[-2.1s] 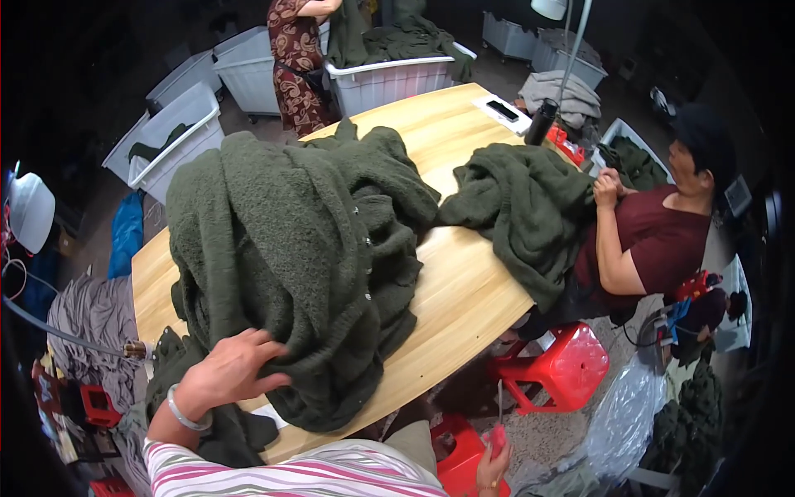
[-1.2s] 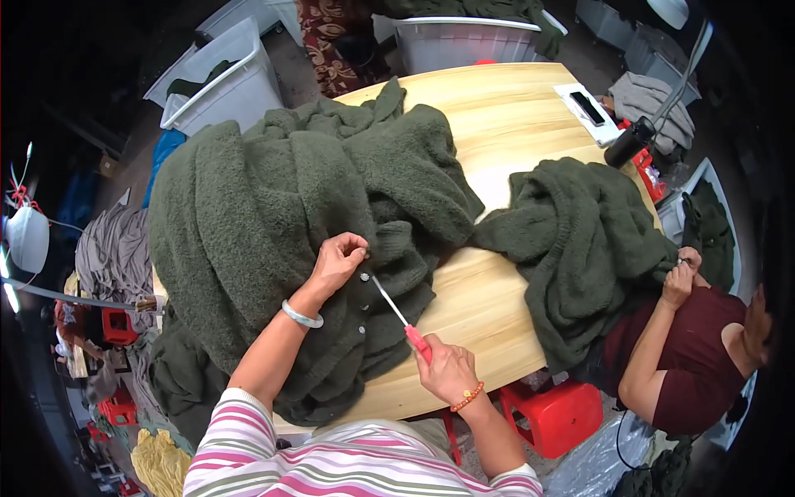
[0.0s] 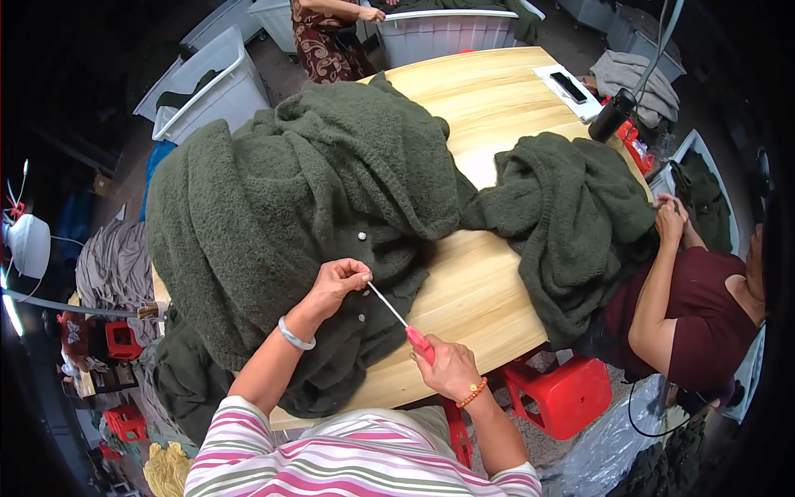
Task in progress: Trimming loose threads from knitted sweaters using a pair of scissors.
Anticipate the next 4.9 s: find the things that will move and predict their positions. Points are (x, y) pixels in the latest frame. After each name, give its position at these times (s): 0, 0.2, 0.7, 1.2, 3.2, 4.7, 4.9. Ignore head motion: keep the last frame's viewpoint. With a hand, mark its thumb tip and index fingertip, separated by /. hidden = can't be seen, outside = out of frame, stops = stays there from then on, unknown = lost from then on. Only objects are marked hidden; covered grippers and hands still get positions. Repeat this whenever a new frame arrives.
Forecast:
red-handled tool with long metal tip: (411, 332) (415, 337) (421, 347) (417, 360) (432, 339) (435, 323) (438, 321)
left hand: (369, 278)/(367, 276) (367, 278)/(368, 277) (355, 293)/(357, 282) (363, 299)/(363, 298) (368, 299)/(366, 288) (375, 286)/(368, 277) (371, 284)/(363, 273)
right hand: (416, 354)/(427, 348) (420, 358)/(429, 351) (428, 365)/(435, 360) (426, 379)/(434, 370) (441, 359)/(448, 349) (442, 342)/(449, 334) (443, 342)/(450, 333)

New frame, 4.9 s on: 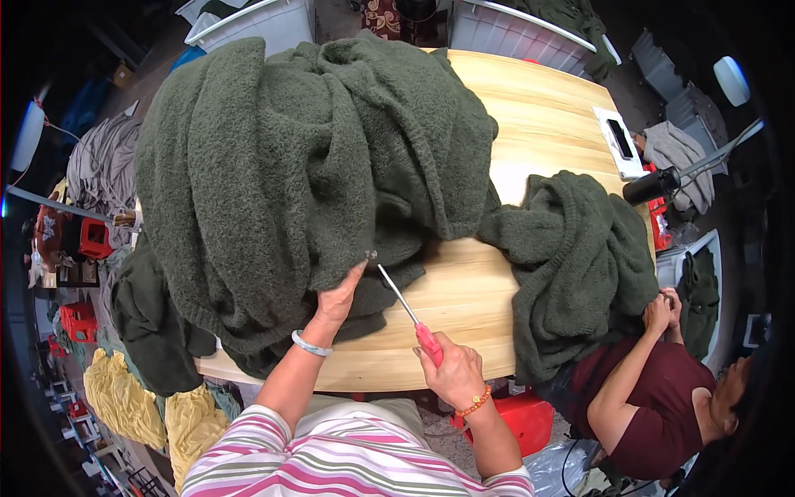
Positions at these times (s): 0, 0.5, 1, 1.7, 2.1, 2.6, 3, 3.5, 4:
red-handled tool with long metal tip: (421, 328) (440, 335) (427, 354) (429, 362) (426, 359) (459, 349) (412, 334) (404, 344) (341, 357)
dark green buttoned sweater: (258, 184) (263, 192) (258, 191) (261, 189) (266, 194) (223, 204) (202, 206) (212, 180) (214, 173)
left hand: (364, 265)/(359, 251) (349, 289)/(354, 281) (329, 292)/(330, 294) (331, 290)/(345, 285) (354, 301)/(358, 296) (298, 322)/(278, 316) (171, 258)/(165, 248) (236, 284)/(229, 264) (224, 246)/(221, 241)
right hand: (420, 352)/(429, 343) (435, 353)/(440, 344) (427, 369)/(431, 358) (430, 376)/(432, 365) (429, 376)/(432, 367) (447, 369)/(449, 360) (401, 357)/(402, 347) (390, 364)/(394, 353) (343, 386)/(345, 370)

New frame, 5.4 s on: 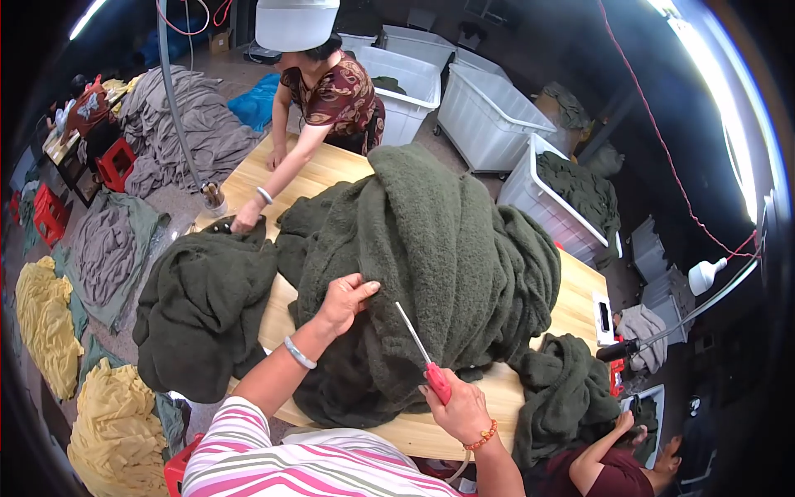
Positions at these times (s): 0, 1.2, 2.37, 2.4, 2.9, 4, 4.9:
red-handled tool with long metal tip: (431, 368) (408, 383) (480, 417) (479, 416) (468, 425) (463, 389) (430, 284)
dark green buttoned sweater: (420, 255) (413, 260) (388, 269) (386, 268) (377, 279) (136, 243) (242, 260)
left hand: (371, 280)/(373, 280) (372, 277)/(377, 280) (408, 413)/(422, 405) (407, 407)/(425, 398) (389, 388)/(397, 379) unknown
right hand: (423, 391)/(431, 376) (406, 405)/(414, 390) (471, 433)/(476, 425) (471, 432)/(475, 425) (466, 440)/(471, 433) (456, 406)/(459, 398) (412, 314)/(436, 301)

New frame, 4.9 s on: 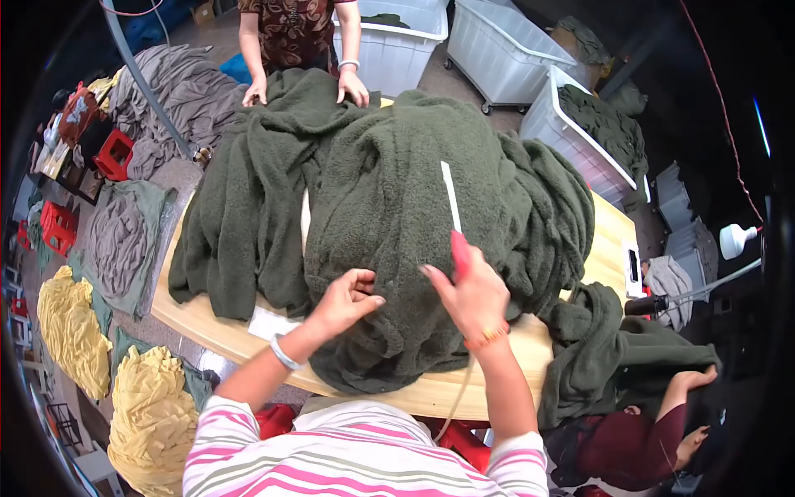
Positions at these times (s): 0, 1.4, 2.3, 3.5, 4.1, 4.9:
red-handled tool with long metal tip: (457, 236) (456, 387) (453, 342) (463, 355) (514, 351) (505, 350)
left hand: (380, 296)/(378, 279) (393, 306)/(393, 304) (392, 233)/(394, 236) (391, 282)/(381, 279) (363, 295)/(346, 272) (314, 266)/(308, 270)
right hand: (437, 271)/(465, 255) (452, 405)/(461, 395) (441, 366)/(452, 353) (455, 378)/(463, 366) (504, 372)/(504, 363) (497, 370)/(499, 361)

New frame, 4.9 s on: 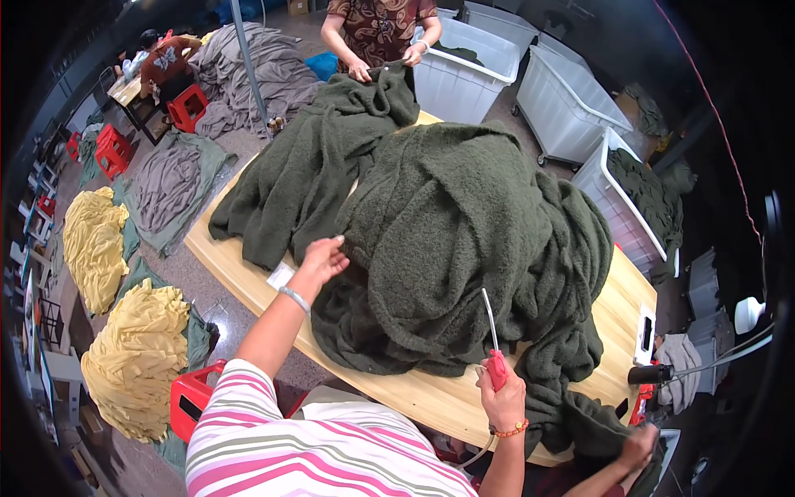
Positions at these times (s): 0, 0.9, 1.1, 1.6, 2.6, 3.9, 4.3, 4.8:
red-handled tool with long metal tip: (496, 354) (509, 355) (509, 358) (520, 382) (501, 362) (473, 390) (450, 394) (518, 413)
dark green buttoned sweater: (437, 236) (444, 234) (432, 230) (486, 232) (479, 223) (476, 242) (483, 244) (539, 273)
left hand: (344, 239)/(338, 242) (354, 236)/(359, 237) (332, 192)/(334, 186) (487, 310)/(496, 290) (477, 293)/(486, 280) (422, 325)/(441, 313) (432, 337)/(444, 330) (452, 397)/(484, 401)
right hand: (483, 372)/(487, 365) (495, 373)/(498, 368) (496, 376)/(499, 368) (508, 395)/(514, 387) (492, 380)/(499, 374) (465, 404)/(472, 399) (443, 413)/(451, 411) (428, 409)/(434, 400)

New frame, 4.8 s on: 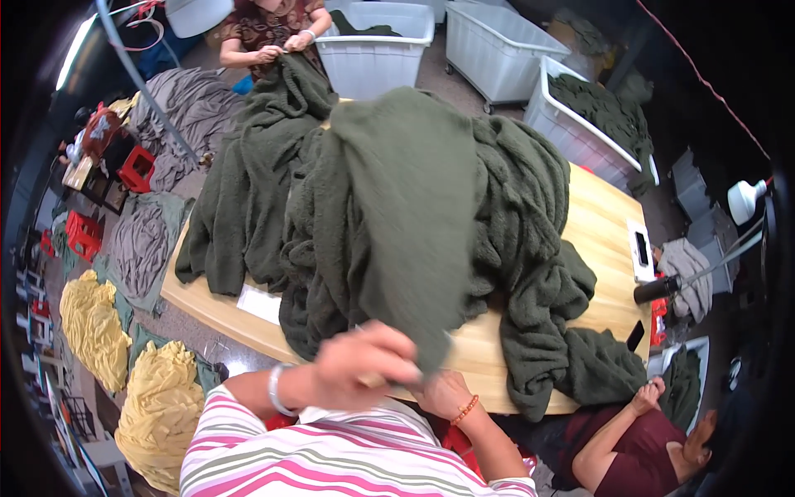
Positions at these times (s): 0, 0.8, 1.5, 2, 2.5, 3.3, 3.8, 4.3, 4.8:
red-handled tool with long metal tip: (507, 370) (604, 363) (431, 309) (444, 284) (436, 268) (439, 216) (431, 215) (431, 211) (428, 224)
dark green buttoned sweater: (410, 217) (623, 325) (593, 318) stops
dark green buttoned sweater: (320, 230) (320, 230) (387, 194) (383, 192) (388, 178) (387, 169) stops
left hand: (390, 375)/(413, 373) (441, 245)/(433, 206) (388, 215)/(390, 211) (394, 217)/(386, 210) (401, 200)/(396, 203) (404, 166)/(405, 166) (402, 172)/(407, 168) (398, 174)/(406, 169) (392, 169)/(398, 164)
right hand: (408, 388)/(414, 377) (588, 367)/(582, 359) (434, 333)/(439, 307) (442, 309)/(450, 287) (432, 291)/(441, 279) (434, 240)/(444, 235) (430, 237)/(441, 232) (429, 234)/(440, 229) (426, 253)/(436, 248)

